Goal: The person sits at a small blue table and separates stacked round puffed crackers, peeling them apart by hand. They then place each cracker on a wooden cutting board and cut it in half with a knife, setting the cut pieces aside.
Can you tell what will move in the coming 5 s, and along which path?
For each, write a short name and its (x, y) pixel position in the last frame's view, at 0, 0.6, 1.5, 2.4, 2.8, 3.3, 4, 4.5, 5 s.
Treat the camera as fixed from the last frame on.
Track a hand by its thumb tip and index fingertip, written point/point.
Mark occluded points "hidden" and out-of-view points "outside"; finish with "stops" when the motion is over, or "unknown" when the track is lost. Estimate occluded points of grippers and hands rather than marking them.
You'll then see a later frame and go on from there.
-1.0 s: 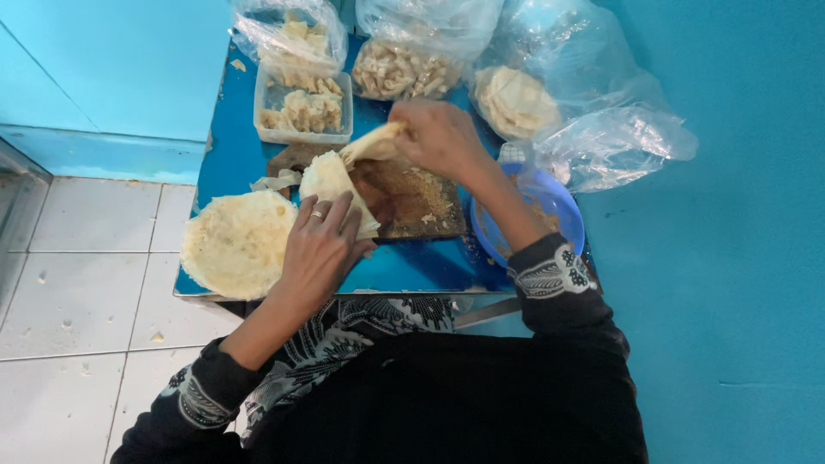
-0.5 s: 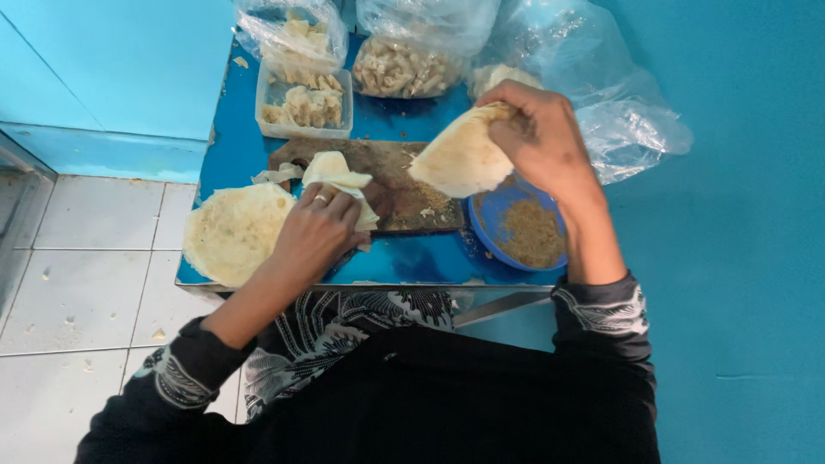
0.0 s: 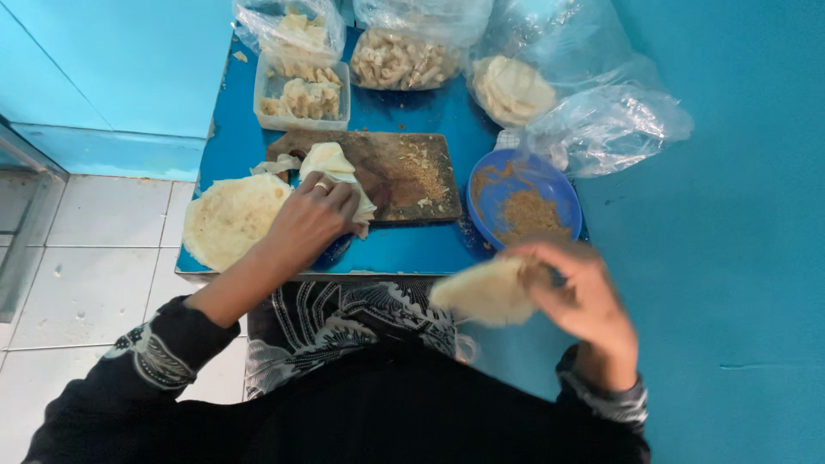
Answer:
folded pale round cracker sheet: (487, 291) (490, 324) (425, 172) (345, 151) (350, 154) (353, 158) (362, 124) stops
folded pale round cracker sheet: (335, 174) (311, 138) (124, 238) (271, 217) (261, 209) (258, 206) (340, 178) (412, 148) (354, 186)
left hand: (360, 235)/(344, 199) (323, 116)/(292, 122) (76, 203)/(97, 198) (238, 192)/(258, 181) (224, 181)/(246, 171) (225, 177)/(246, 171) (297, 139)/(322, 157) (348, 172)/(348, 149) (354, 158)/(368, 154)
right hand: (526, 272)/(507, 258) (512, 310)/(502, 299) (466, 179)/(459, 162) (400, 182)/(402, 165) (401, 176)/(404, 169) (408, 175)/(413, 172) (369, 199)/(344, 147) (390, 158)/(412, 100) (386, 150)/(399, 85)

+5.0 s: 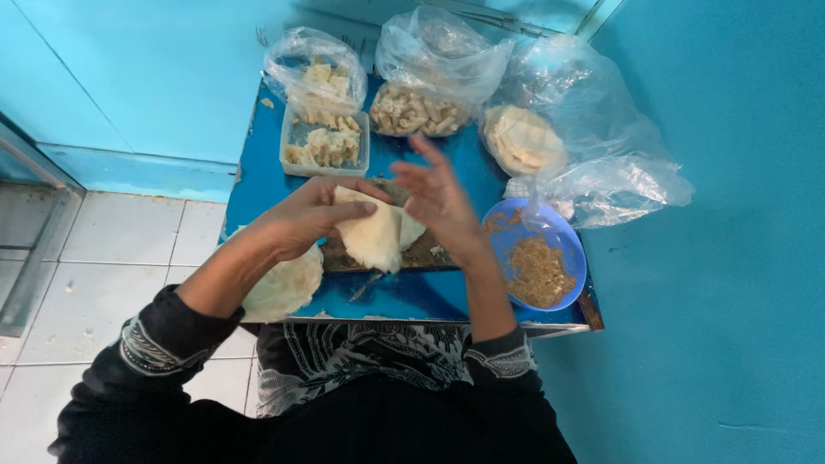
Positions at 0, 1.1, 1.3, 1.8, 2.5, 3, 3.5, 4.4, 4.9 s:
folded pale round cracker sheet: (370, 232) (381, 228) (383, 229) (377, 234) (377, 234) (376, 236) (390, 234) (390, 232) (371, 228)
left hand: (372, 207)/(385, 201) (363, 219)/(353, 207) (359, 225)/(349, 212) (353, 228)/(367, 207) (355, 230)/(371, 191) (364, 240)/(349, 224) (364, 250)/(393, 222) (358, 263)/(388, 231) (337, 287)/(374, 246)
right hand: (403, 203)/(417, 138) (405, 220)/(420, 185) (410, 220)/(413, 194) (394, 230)/(394, 197) (392, 235)/(398, 217) (395, 224)/(398, 208) (411, 220)/(408, 191) (584, 233)/(581, 224) (605, 255)/(609, 245)

